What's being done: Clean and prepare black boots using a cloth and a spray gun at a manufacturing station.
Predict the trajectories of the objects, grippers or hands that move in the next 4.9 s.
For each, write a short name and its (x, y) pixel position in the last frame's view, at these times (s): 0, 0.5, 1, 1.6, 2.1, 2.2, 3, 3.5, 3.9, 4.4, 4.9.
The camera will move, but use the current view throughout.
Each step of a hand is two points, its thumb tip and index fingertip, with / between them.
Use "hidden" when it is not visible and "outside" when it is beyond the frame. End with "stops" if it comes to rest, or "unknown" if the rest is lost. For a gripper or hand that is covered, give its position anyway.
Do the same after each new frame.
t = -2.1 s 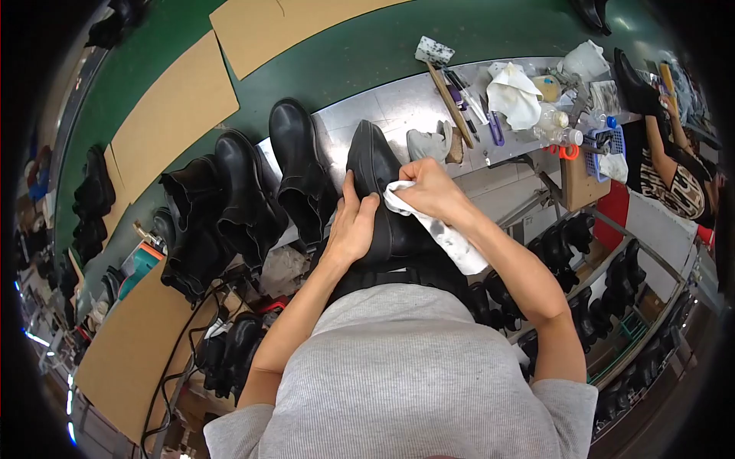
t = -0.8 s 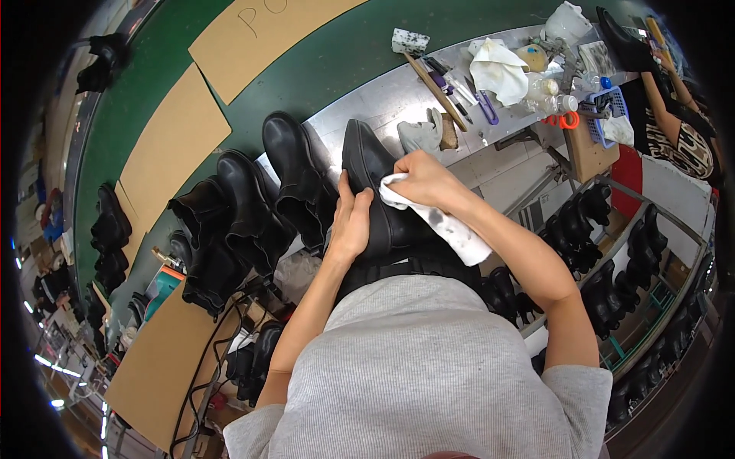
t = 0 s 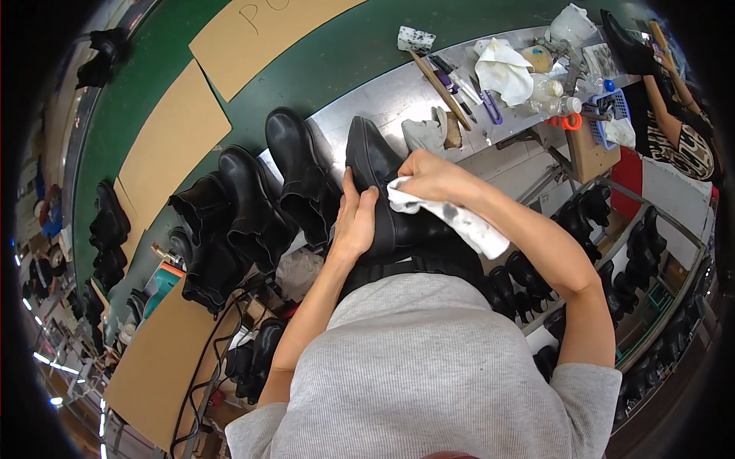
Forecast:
black leather ankle boot: hidden hidden (386, 190) (386, 188) (382, 175) (381, 173) (376, 170) (379, 190) (386, 194) (390, 190) (384, 184)
stained white cloth: (450, 216) (457, 252) (451, 232) (456, 244) (451, 241) (449, 234) (443, 226) (543, 184) (528, 169) (567, 175) (452, 230)
clear plastic bottle with white cap: (557, 104) (557, 104) (557, 104) (557, 104) (557, 104) (557, 104) (557, 104) (557, 104) (565, 125) (570, 105) (557, 97)
right hand: (394, 194)/(404, 198) (409, 224)/(422, 230) (407, 202)/(407, 196) (412, 220)/(414, 223) (408, 210)/(411, 209) (408, 208)/(406, 203) (407, 207)/(399, 202) (579, 146)/(581, 144) (538, 159)/(548, 135) (565, 127)/(565, 107) (410, 215)/(402, 200)

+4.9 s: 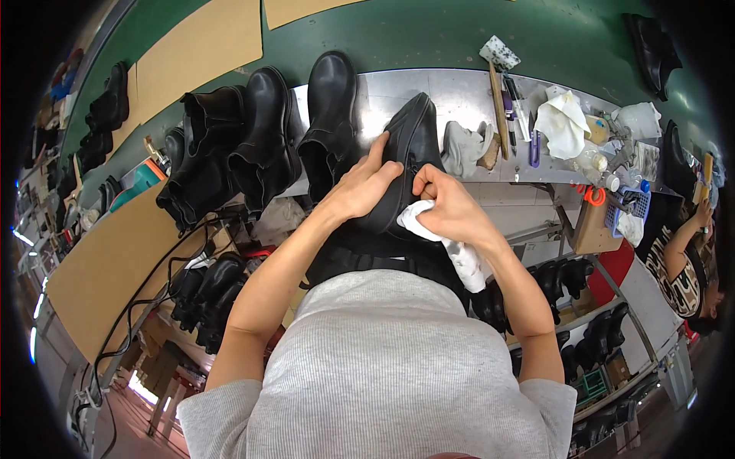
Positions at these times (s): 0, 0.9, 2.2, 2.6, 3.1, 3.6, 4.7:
stained white cloth: (454, 247) (446, 253) (440, 248) (444, 250) (442, 266) (432, 291) (441, 250)
right hand: (421, 214)/(420, 196) (414, 214)/(413, 204) (419, 186)/(422, 199) (423, 185)/(427, 199) (418, 207)/(425, 218) (411, 239)/(419, 247) (421, 194)/(421, 196)

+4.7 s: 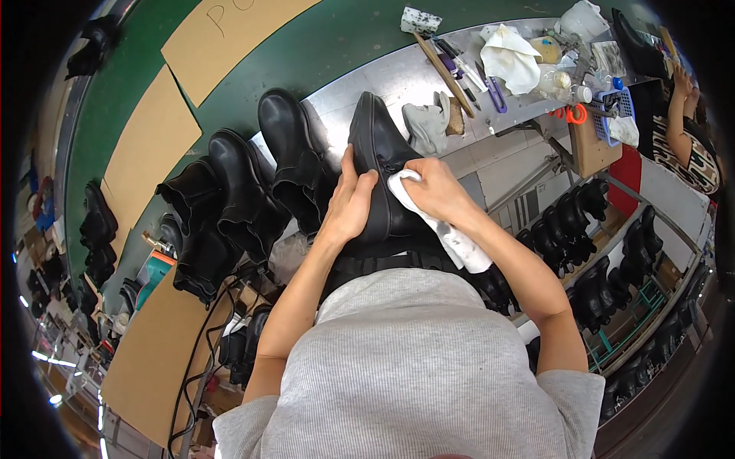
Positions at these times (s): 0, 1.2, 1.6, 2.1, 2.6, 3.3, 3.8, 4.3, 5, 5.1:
stained white cloth: (446, 229) (454, 223) (452, 213) (454, 263) (449, 238) (452, 183) (448, 96) stops
clean white cloth: (510, 59) (510, 59) (510, 59) (510, 59) (510, 59) (510, 59) (499, 47) (528, 107) (510, 128) (527, 112)
small bottle of cream-colored liquid: (555, 79) (555, 79) (555, 79) (555, 79) (555, 79) (555, 79) (555, 79) (534, 73) (541, 70) (532, 75)
right hand: (402, 185)/(403, 188) (396, 184)/(403, 194) (396, 174)/(403, 182) (404, 233)/(415, 233) (409, 210)/(409, 194) (415, 126)/(415, 120) (501, 44)/(493, 33) (541, 92)/(547, 70) (523, 98)/(534, 82) (537, 83)/(537, 71)

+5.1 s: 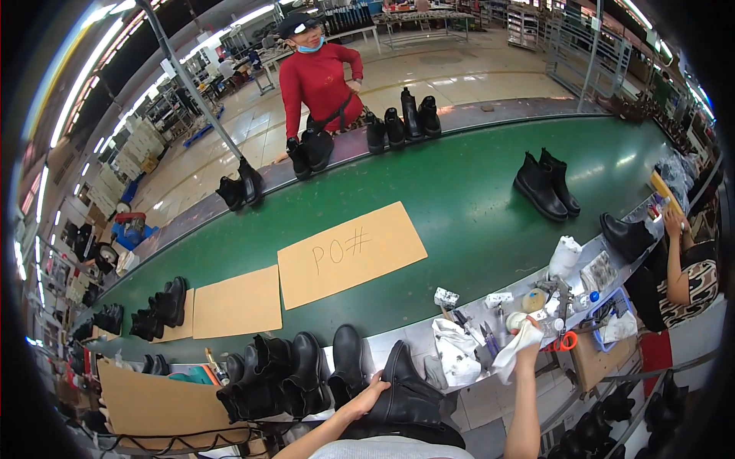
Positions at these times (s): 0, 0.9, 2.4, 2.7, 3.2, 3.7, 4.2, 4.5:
black leather ankle boot: (408, 390) (400, 386) (409, 382) (410, 384) (401, 385) (404, 385) (375, 329) (374, 331)
clean white cloth: (516, 350) (437, 433) (425, 441) (430, 448) (433, 415) (443, 391) (472, 334) (472, 334)
left hand: (388, 382)/(384, 374) (391, 383)/(383, 373) (397, 382)/(384, 369) (395, 382)/(384, 371) (394, 383)/(383, 370) (383, 373)/(385, 368) (358, 348)/(387, 342) (360, 350)/(386, 343)
right hand: (524, 326)/(527, 315) (417, 411)/(404, 391) (410, 412)/(420, 413) (405, 425)/(415, 416) (421, 391)/(422, 389) (440, 358)/(445, 354) (428, 339)/(428, 331) (416, 324)/(402, 339)

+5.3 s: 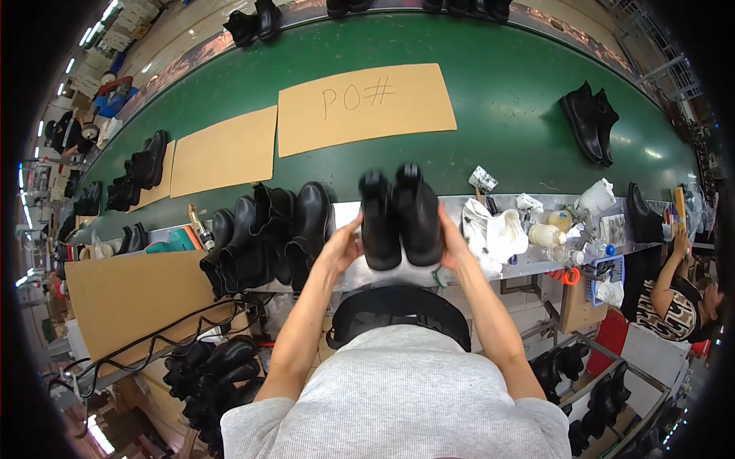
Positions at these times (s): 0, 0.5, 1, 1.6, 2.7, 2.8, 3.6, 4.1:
black leather ankle boot: (418, 218) (439, 180) (415, 207) (415, 252) (413, 224) (412, 225) (448, 236) (446, 229)
black leather ankle boot: (379, 223) (398, 176) (380, 206) (394, 179) (369, 223) (366, 224) (354, 217) (357, 229)
left hand: (359, 212)/(372, 218) (373, 171)/(381, 193) (360, 205)/(383, 203) (365, 176)/(375, 178) (364, 209)/(343, 208) (378, 200)/(345, 184) (359, 182)/(367, 170) (357, 189)/(361, 179)
right hand: (442, 204)/(414, 209) (460, 184)/(424, 188) (435, 200)/(411, 204) (401, 208)/(423, 197) (415, 195)/(432, 186) (396, 194)/(427, 180) (452, 190)/(424, 187) (443, 195)/(448, 181)

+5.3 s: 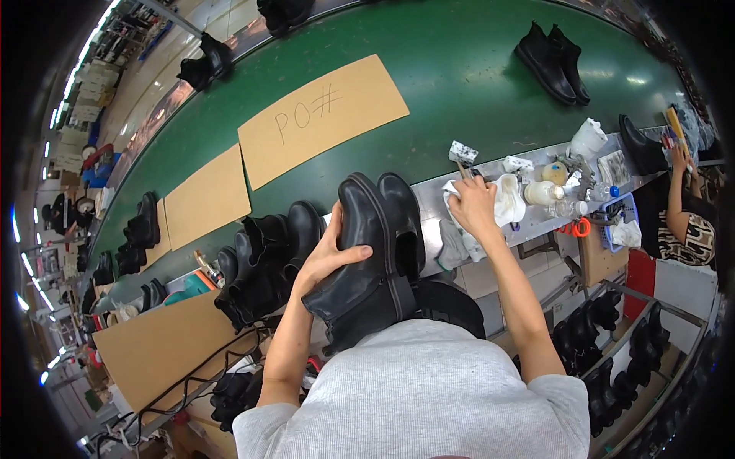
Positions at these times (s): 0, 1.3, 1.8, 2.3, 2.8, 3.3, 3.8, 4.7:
black leather ankle boot: (359, 264) (365, 263) (377, 270) (377, 274) (376, 274) (373, 278) (359, 278) (370, 278)
stained white cloth: (459, 209) (526, 244) (550, 232) (437, 267) (423, 268) (430, 266) (425, 294) (412, 252)
left hand: (372, 253)/(348, 199) (377, 243)/(351, 201) (391, 249)/(361, 200) (403, 264)/(364, 201) (401, 264)/(363, 203) (396, 268)/(362, 208) (369, 266)/(352, 217) (388, 271)/(359, 211)
right hand: (456, 195)/(458, 191) (552, 232)/(562, 215) (577, 209)/(590, 193) (393, 234)/(394, 195) (388, 231)/(400, 200) (396, 223)/(395, 207) (391, 269)/(391, 216) (379, 224)/(390, 209)

